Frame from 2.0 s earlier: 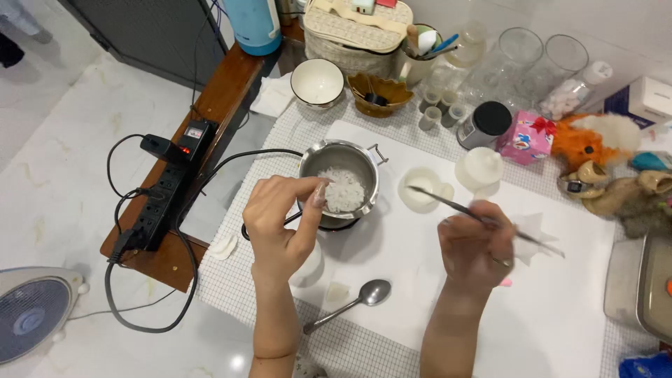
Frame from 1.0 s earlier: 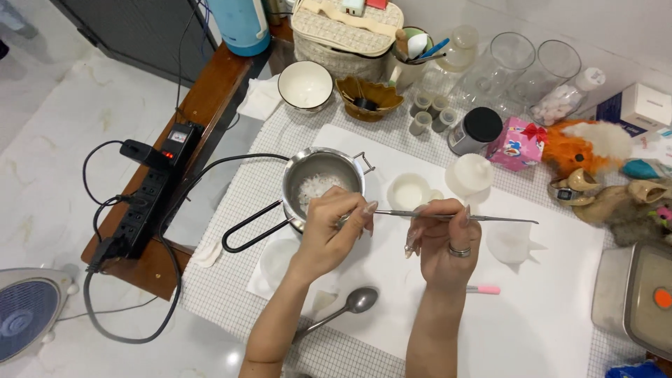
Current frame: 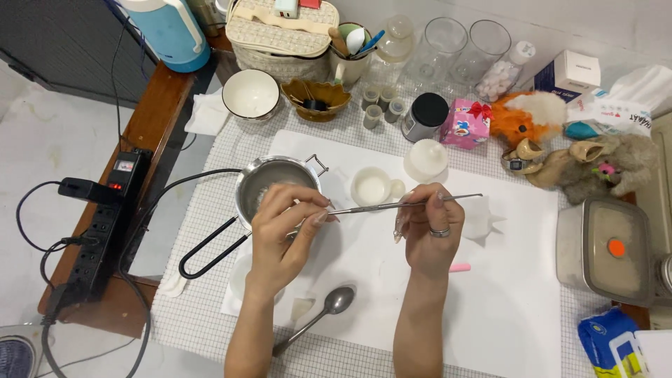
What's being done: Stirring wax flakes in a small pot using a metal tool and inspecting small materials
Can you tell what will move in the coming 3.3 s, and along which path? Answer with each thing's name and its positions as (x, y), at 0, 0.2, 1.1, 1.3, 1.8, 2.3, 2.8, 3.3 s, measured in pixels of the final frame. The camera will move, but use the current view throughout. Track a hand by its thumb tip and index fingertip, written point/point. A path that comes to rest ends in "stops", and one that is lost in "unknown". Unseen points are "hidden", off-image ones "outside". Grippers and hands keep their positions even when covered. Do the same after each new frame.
thin metal stirring tool: (402, 204) (388, 202) (325, 235) (329, 249) (414, 215) (447, 207) (351, 212) (306, 205)
left hand: (322, 209)/(333, 220) (312, 207)/(315, 203) (247, 204)/(272, 215) (200, 207)/(230, 209) (287, 198)/(284, 198) (276, 196)/(279, 173) (255, 206)/(258, 186) (219, 197)/(215, 173)
right hand: (440, 194)/(409, 203) (435, 190)/(408, 197) (331, 245)/(326, 248) (336, 252)/(333, 249) (404, 211)/(404, 216) (437, 210)/(442, 206) (342, 209)/(325, 202) (306, 194)/(301, 202)

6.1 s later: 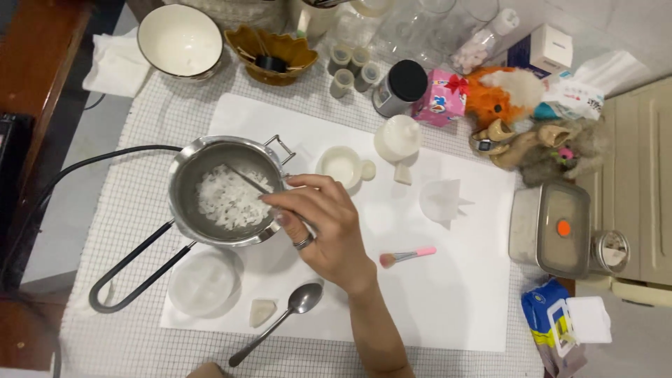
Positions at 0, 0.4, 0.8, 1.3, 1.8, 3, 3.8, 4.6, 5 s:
thin metal stirring tool: (273, 197) (270, 208) (254, 210) (267, 211) (269, 239) (282, 209) (276, 227) (276, 225) (279, 199)
right hand: (276, 212)/(266, 201) (272, 219)/(261, 209) (265, 221)/(252, 214) (285, 222)/(269, 218) (270, 235)/(261, 238) (291, 211)/(283, 210) (283, 221)/(277, 228) (270, 223)/(263, 224) (290, 198)/(279, 204)

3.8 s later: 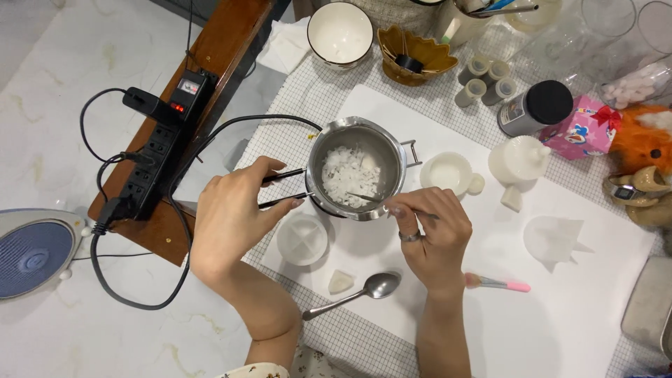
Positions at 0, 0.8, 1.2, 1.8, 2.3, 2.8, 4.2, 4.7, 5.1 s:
thin metal stirring tool: (392, 205) (389, 204) (398, 182) (380, 199) (388, 212) (394, 186) (395, 194) (401, 183) (381, 206)
right hand: (402, 200)/(390, 207) (387, 200)/(376, 200) (411, 182)/(395, 187) (379, 200)/(370, 192) (392, 208)/(388, 207) (402, 187)/(391, 185) (400, 191)/(391, 190) (406, 187)/(394, 184) (393, 203)/(380, 207)

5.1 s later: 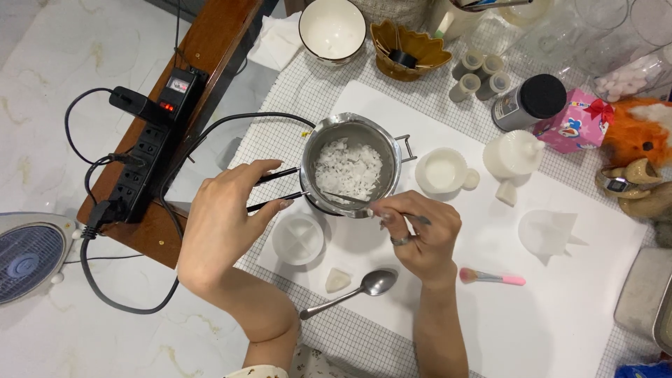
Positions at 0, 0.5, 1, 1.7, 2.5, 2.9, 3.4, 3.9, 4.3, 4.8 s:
thin metal stirring tool: (378, 207) (378, 183) (405, 183) (429, 188) (372, 200) (382, 179) (382, 181) (391, 198) (402, 193) (397, 176)
left hand: (286, 201)/(279, 167) (287, 201)/(279, 166) (289, 199)/(285, 168) (286, 198)/(285, 166) (292, 192)/(280, 168) (284, 189)/(284, 175) (288, 194)/(287, 182) (284, 191)/(293, 191) stops
right hand: (390, 203)/(377, 207) (387, 185)/(375, 187) (409, 184)/(397, 182) (431, 187)/(413, 189) (383, 201)/(371, 208) (396, 184)/(382, 185) (396, 185)/(384, 187) (402, 193)/(388, 200) (405, 194)/(395, 198) (398, 183)/(389, 181)

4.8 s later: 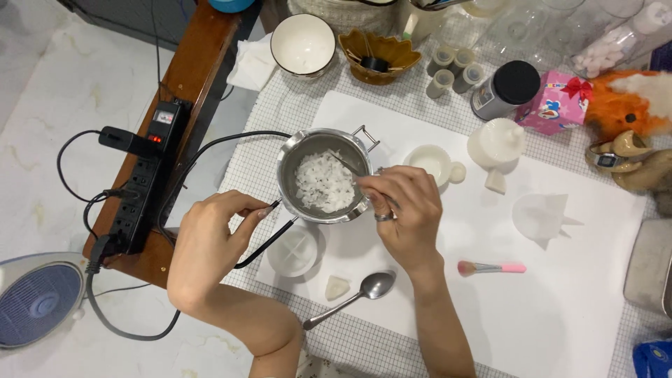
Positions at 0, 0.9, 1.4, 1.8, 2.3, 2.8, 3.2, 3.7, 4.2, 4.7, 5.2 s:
thin metal stirring tool: (365, 183) (378, 192) (361, 184) (370, 193) (351, 187) (337, 232) (366, 193) (343, 229) (358, 193) (351, 210) (356, 187)
small steel melting pot with black handle: (324, 175) (323, 175) (321, 176) (319, 176) (317, 175) (315, 183) stops
left hand: (263, 211)/(268, 209) (266, 206)/(268, 206) (245, 200)/(250, 214) (256, 200)/(257, 192) (257, 208)/(261, 195) (263, 204)/(256, 183) (271, 216)/(260, 179) (267, 218)/(252, 179) (263, 217)/(256, 183) stops
right hand: (366, 189)/(359, 188) (381, 189)/(366, 196) (374, 189)/(359, 188) (380, 189)/(363, 197) (352, 192)/(343, 190) (330, 229)/(328, 230) (369, 192)/(360, 192) (348, 227)/(343, 231) (363, 193)/(355, 198) (360, 206)/(350, 216) (366, 189)/(358, 191)

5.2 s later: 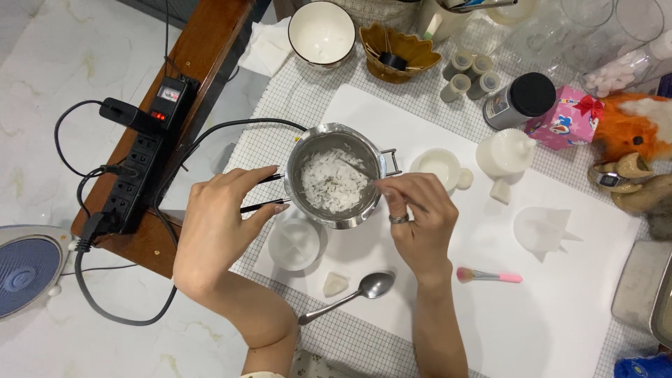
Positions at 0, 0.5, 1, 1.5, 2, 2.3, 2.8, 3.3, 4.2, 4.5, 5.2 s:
thin metal stirring tool: (380, 184) (364, 199) (352, 214) (350, 214) (390, 224) (392, 213) (405, 210) (397, 212) (399, 186) (386, 209) (377, 213)
left hand: (282, 205)/(276, 170) (281, 206)/(275, 168) (280, 204)/(273, 169) (283, 203)/(273, 165) (282, 201)/(275, 164) (283, 202)/(274, 166) (294, 206)/(288, 175) (295, 207)/(287, 178) (293, 202)/(283, 172) stops
right hand: (391, 187)/(381, 188) (369, 200)/(359, 202) (361, 215)/(350, 217) (347, 220)/(342, 219) (391, 221)/(378, 228) (390, 210)/(379, 213) (401, 206)/(395, 211) (395, 214)/(386, 217) (394, 185)/(397, 180) (388, 197)/(389, 209) (380, 205)/(383, 213)

